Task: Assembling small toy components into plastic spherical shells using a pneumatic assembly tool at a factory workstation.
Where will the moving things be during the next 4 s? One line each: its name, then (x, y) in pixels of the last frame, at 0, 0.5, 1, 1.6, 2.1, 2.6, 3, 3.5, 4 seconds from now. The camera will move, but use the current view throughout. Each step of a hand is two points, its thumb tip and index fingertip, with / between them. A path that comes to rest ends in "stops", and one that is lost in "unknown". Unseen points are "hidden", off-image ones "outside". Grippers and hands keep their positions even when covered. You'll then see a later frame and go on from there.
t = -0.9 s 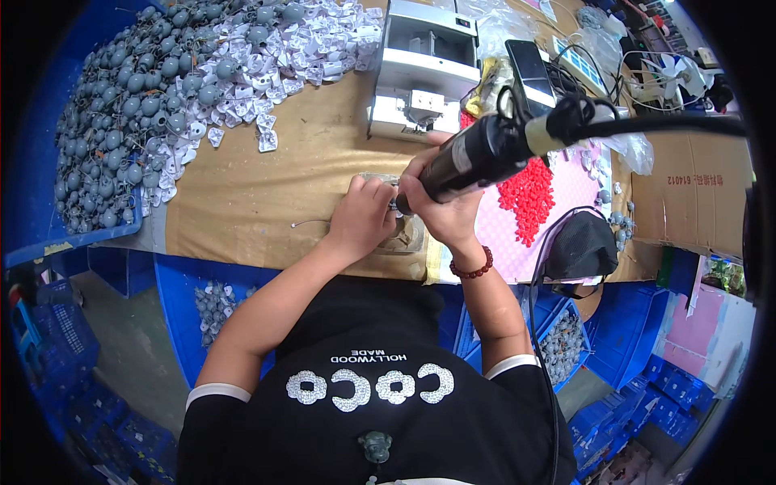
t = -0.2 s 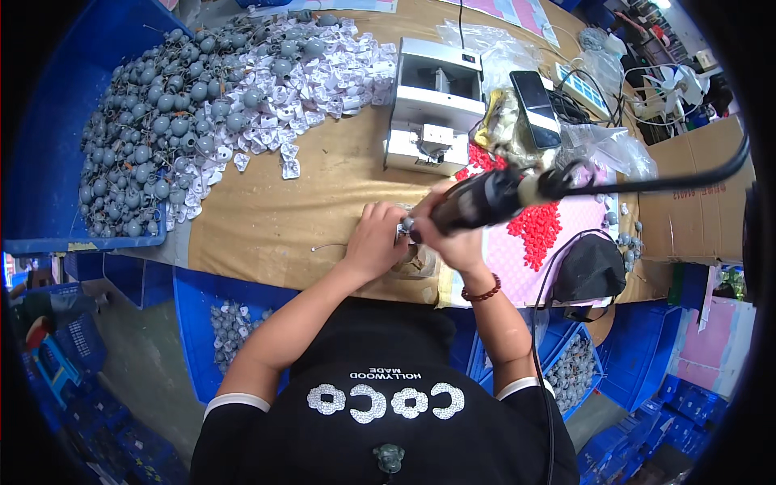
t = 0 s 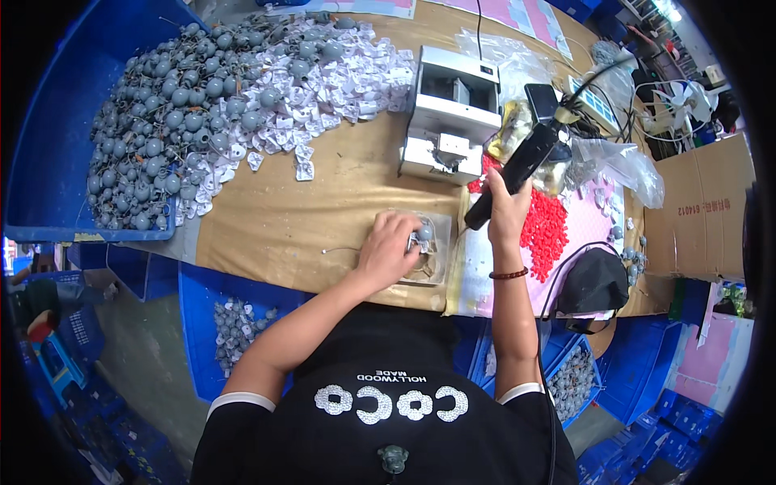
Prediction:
black electric screwdriver: (515, 170) (482, 181) stops
gray ball shell with string: (421, 236) (425, 239) (332, 230) hidden hidden hidden hidden hidden hidden
small white plastic part: hidden hidden hidden hidden (302, 170) (314, 190) (415, 246) stops
left hand: (415, 250)/(417, 229) (418, 249)/(419, 230) (315, 249)/(327, 227) (298, 79)/(299, 67) (319, 188)/(319, 170) (318, 199)/(315, 183) (416, 254)/(419, 240) (413, 253)/(420, 229) (317, 60)/(290, 48)
right hand: (491, 174)/(502, 167) (433, 218)/(434, 220) (365, 185)/(357, 189) (471, 226)/(467, 220) (498, 238)/(499, 231) (487, 232)/(488, 227) (425, 249)/(433, 246) (417, 254)/(419, 246) (419, 257)/(416, 246)

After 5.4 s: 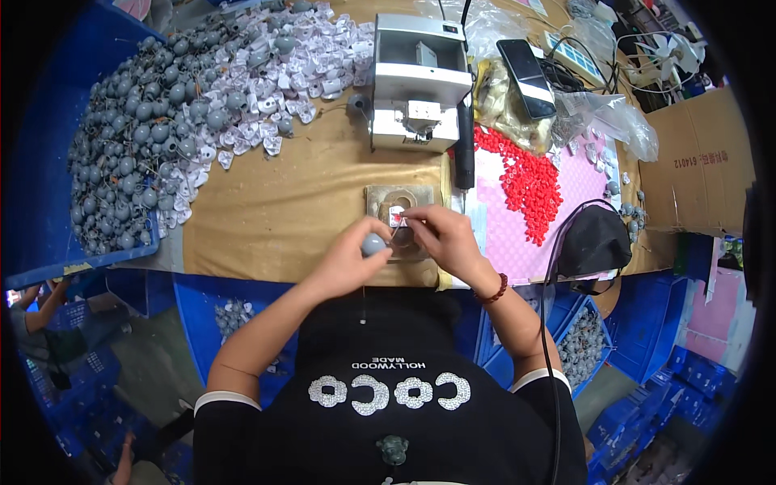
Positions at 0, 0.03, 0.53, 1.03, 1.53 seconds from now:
gray ball shell with string: (373, 245) (377, 250) (384, 248) (356, 220) (359, 220)
left hand: (381, 249)/(380, 235) (385, 255)/(384, 243) (389, 267)/(392, 258) (383, 249)/(398, 220) (382, 241)/(398, 219)
right hand: (410, 222)/(405, 211) (410, 227)/(406, 216) (407, 234)/(401, 226) (430, 233)/(415, 214) (441, 225)/(446, 212)

